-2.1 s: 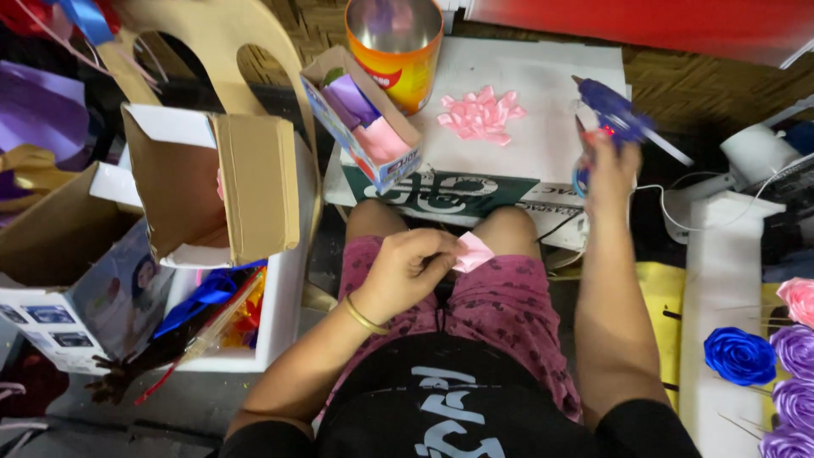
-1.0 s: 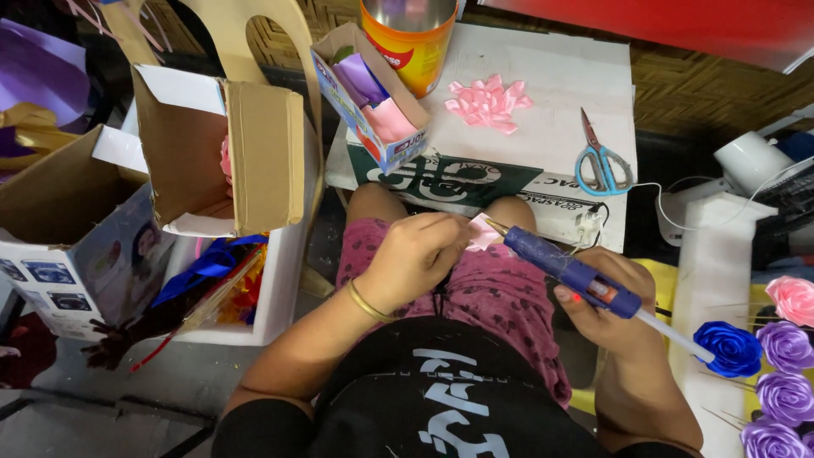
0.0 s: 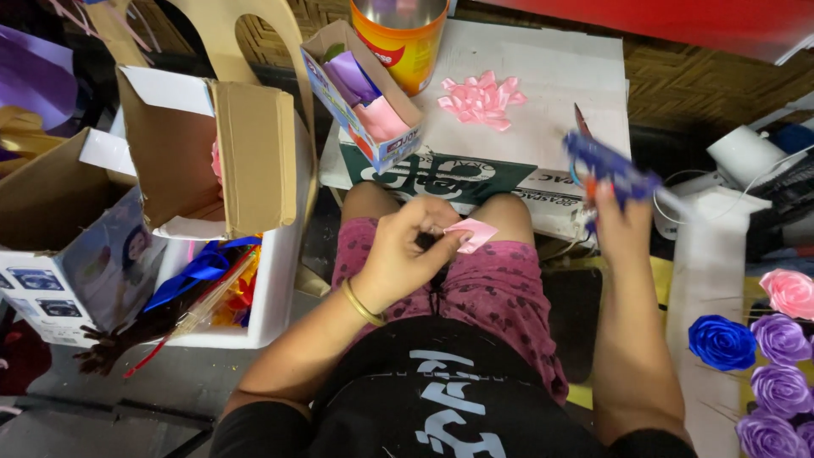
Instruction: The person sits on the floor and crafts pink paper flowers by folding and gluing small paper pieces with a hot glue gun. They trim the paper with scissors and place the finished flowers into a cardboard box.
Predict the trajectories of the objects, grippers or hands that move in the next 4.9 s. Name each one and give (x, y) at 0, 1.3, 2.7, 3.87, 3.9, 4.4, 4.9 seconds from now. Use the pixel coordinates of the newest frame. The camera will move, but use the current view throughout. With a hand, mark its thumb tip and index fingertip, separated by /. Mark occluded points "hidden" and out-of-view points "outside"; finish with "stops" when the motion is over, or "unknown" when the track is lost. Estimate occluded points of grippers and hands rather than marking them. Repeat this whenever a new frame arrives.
blue hot glue gun: (610, 168) (560, 129) (560, 129) (565, 239) (559, 244) (536, 248) (595, 210)
pink folded petal piece: (472, 234) (483, 251) (469, 250) (447, 203) (448, 204) (445, 207) (436, 203)
left hand: (464, 234)/(458, 217) (488, 253)/(488, 230) (469, 238)/(478, 231) (446, 202)/(450, 196) (447, 202)/(451, 196) (447, 206)/(454, 203) (433, 200)/(435, 203)
right hand: (595, 184)/(602, 172) (496, 246)/(498, 248) (480, 252)/(479, 246) (545, 253)/(557, 236) (540, 262)/(553, 244) (526, 260)/(543, 254) (594, 222)/(575, 210)

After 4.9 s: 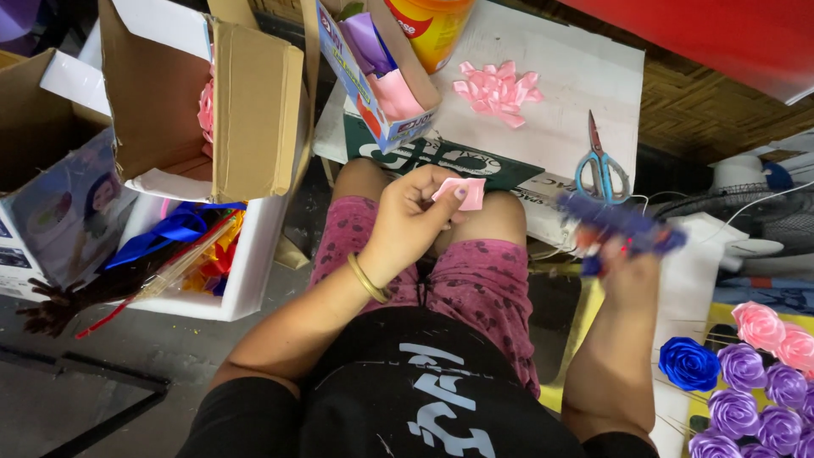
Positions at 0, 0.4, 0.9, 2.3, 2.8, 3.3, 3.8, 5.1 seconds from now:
blue hot glue gun: (619, 224) (597, 119) (577, 126) (583, 143) (583, 143) (583, 143) (590, 118) (554, 261)
pink folded petal piece: (463, 193) (468, 205) (480, 208) (492, 235) (490, 241) (477, 226) (469, 220) (465, 216)
left hand: (461, 190)/(461, 193) (465, 199)/(467, 197) (479, 204)/(482, 198) (498, 242)/(502, 232) (494, 246)/(493, 234) (478, 231)/(478, 218) (467, 224)/(469, 215) (472, 217)/(474, 209)
right hand: (613, 235)/(590, 219) (584, 126)/(590, 135) (562, 129)/(582, 139) (502, 242)/(515, 232) (504, 252)/(561, 192) (667, 169)/(615, 180) (570, 136)/(566, 139) (537, 263)/(555, 265)

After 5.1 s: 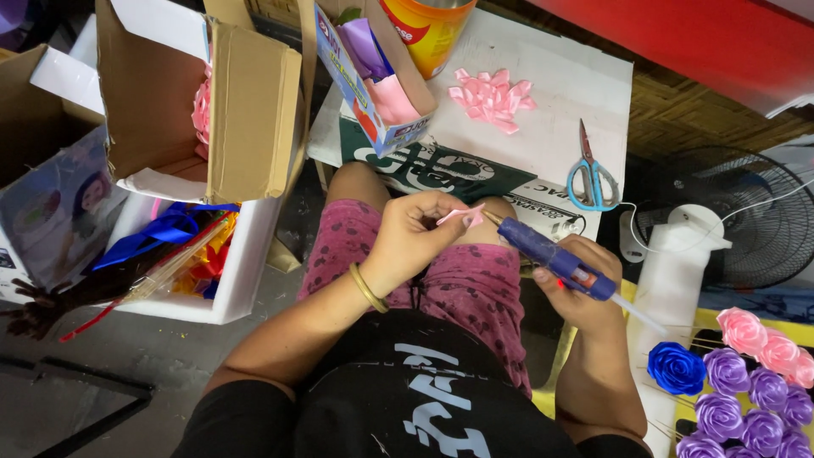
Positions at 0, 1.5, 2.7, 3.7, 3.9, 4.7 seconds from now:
blue hot glue gun: (555, 258) (567, 135) stops
pink folded petal piece: (464, 216) (486, 254) (481, 264) (484, 260) (484, 260) (475, 226)
left hand: (470, 217)/(473, 210) (489, 256)/(491, 247) (487, 272)/(494, 266) (475, 259)/(479, 245) (476, 256)/(481, 241) (476, 233)/(476, 228)
right hand: (533, 263)/(551, 266) (496, 273)/(500, 237) (489, 272)/(494, 267) (500, 257)/(503, 271) (498, 259)/(501, 271) (580, 179)/(606, 182)

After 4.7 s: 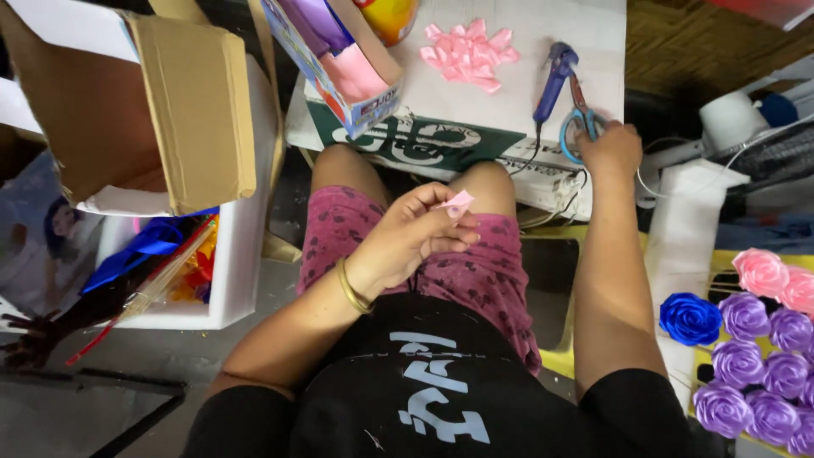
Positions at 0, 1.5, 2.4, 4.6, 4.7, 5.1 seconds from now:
blue-handled scissors: (581, 117) (521, 279) (593, 204) (584, 110) stops
pink folded petal piece: (458, 202) (503, 251) (453, 209) (474, 248) (473, 252) (468, 257)
left hand: (459, 210)/(459, 205) (523, 255)/(520, 260) (454, 209)/(460, 206) unknown
right hand: (578, 130)/(607, 130) (493, 355)/(519, 275) (569, 204)/(587, 188) (491, 279)/(476, 227) (487, 268)/(474, 243) (480, 267)/(471, 255)

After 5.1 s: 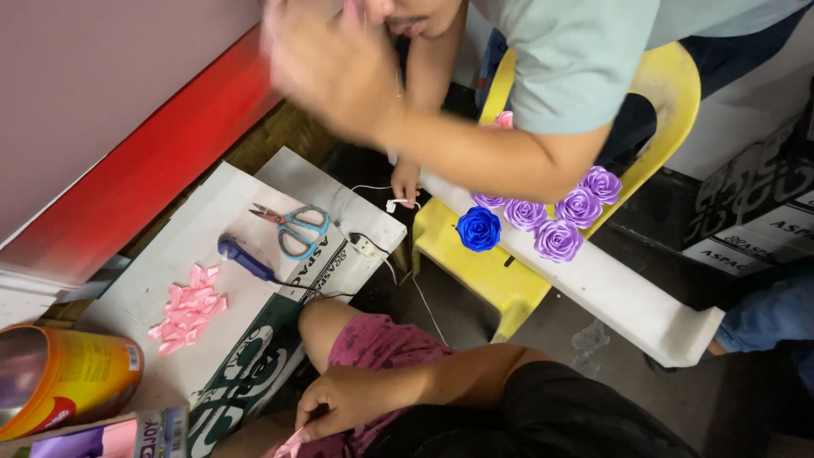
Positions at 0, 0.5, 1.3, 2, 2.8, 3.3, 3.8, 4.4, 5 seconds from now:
pink folded petal piece: (291, 444) (294, 451) (295, 452) outside (299, 445) (238, 319) hidden hidden hidden
right hand: (304, 438)/(298, 434) (304, 440)/(304, 438) (303, 444)/(302, 439) (305, 448)/(305, 447) (299, 436)/(295, 437) (253, 308)/(245, 311) (238, 307)/(254, 305) (372, 362)/(361, 333) (368, 360)/(356, 330)

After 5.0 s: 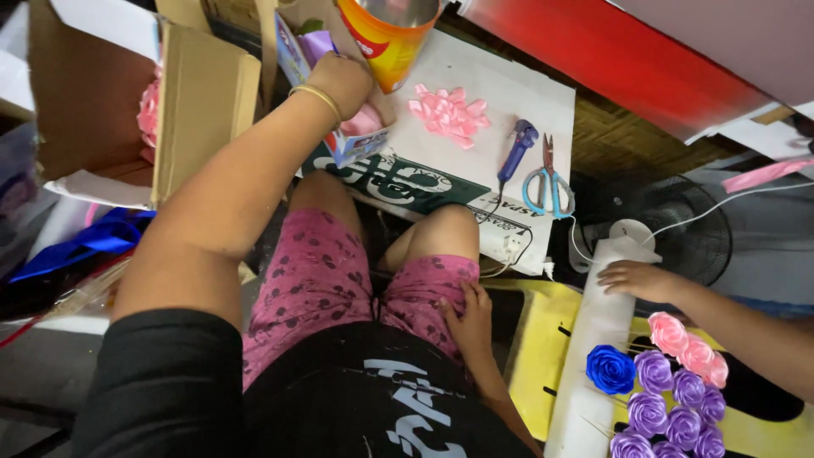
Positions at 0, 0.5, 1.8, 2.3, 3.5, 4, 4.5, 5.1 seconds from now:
pink ribbon strip: hidden (466, 242) (477, 284) (477, 295) (464, 299) (464, 304) (436, 340) (464, 289)
left hand: (358, 86)/(358, 89) (447, 232)/(454, 232) (463, 275)/(468, 275) (460, 282)/(470, 286) (462, 285)/(473, 280) (458, 290)/(468, 301) (430, 328)/(427, 324) (453, 305)/(460, 279)
right hand: (442, 299)/(461, 278) (483, 257)/(495, 224) (477, 274)/(475, 276) (480, 279)/(487, 284) (473, 300)/(481, 274) (471, 296)/(479, 295) (433, 331)/(436, 328) (459, 302)/(470, 320)

